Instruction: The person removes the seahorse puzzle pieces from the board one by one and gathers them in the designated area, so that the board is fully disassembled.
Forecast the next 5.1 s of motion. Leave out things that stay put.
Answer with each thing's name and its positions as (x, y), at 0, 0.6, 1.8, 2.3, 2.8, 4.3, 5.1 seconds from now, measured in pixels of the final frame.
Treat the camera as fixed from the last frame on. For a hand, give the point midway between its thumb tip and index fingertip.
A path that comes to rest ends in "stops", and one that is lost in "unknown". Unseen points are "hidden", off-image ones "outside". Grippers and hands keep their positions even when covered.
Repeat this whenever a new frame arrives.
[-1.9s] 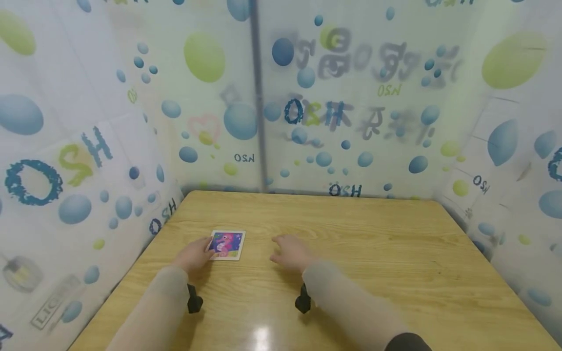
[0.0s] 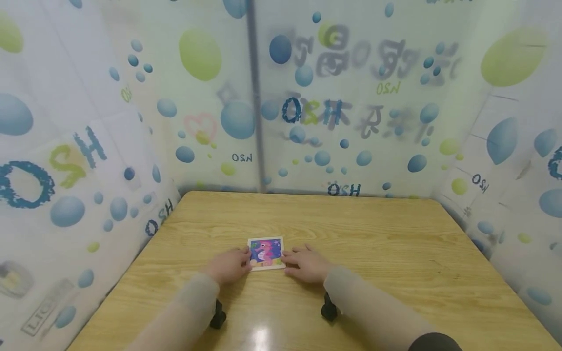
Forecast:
white seahorse puzzle board: (266, 253) (300, 257) (316, 263) stops
blue-green corner puzzle piece: (256, 245) (256, 245) (256, 245) (256, 245) (256, 245) (256, 245) (303, 252)
left hand: (248, 261) (280, 264) (309, 276) stops
right hand: (277, 266) (311, 272) (329, 280) (320, 259) (302, 249) (298, 251) (297, 252)

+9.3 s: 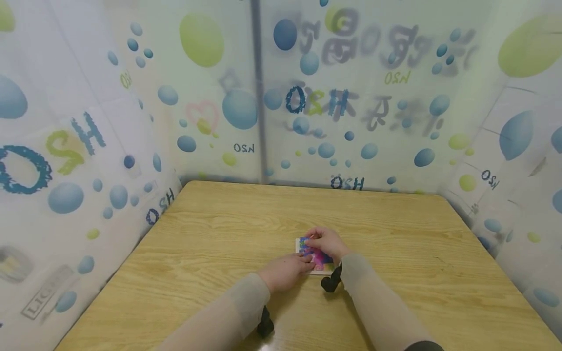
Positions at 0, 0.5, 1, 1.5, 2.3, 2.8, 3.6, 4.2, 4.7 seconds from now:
blue-green corner puzzle piece: (304, 242) (314, 235) (341, 235) (353, 237) (357, 238) stops
right hand: (300, 240) (311, 234) (336, 232) (348, 235) (354, 237) (351, 233) (307, 239) (303, 247) (303, 247)

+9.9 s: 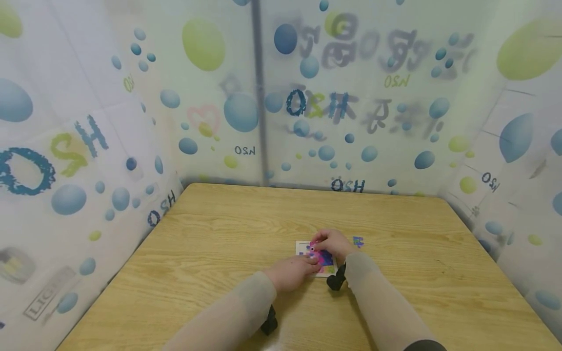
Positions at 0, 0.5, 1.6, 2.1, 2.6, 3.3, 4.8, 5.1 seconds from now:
pink seahorse head puzzle piece: (313, 247) (314, 247) (314, 241) (339, 235) (368, 240) (374, 241) stops
right hand: (308, 245) (308, 246) (310, 239) (334, 234) (362, 238) (369, 242) (328, 238) (318, 244)

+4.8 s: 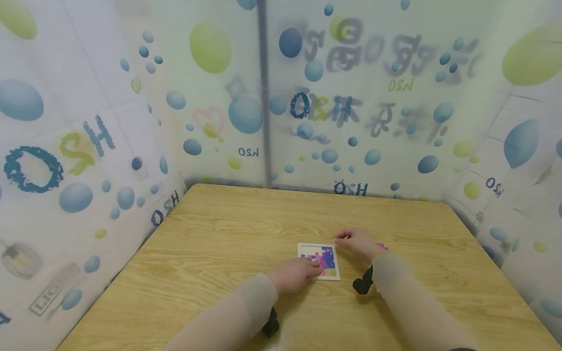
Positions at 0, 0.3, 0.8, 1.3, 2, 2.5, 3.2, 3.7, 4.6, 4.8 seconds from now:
right hand: (330, 241) (319, 247) (319, 254) (319, 255) (319, 254) (319, 254) (319, 255) (319, 255) (320, 250) (320, 250)

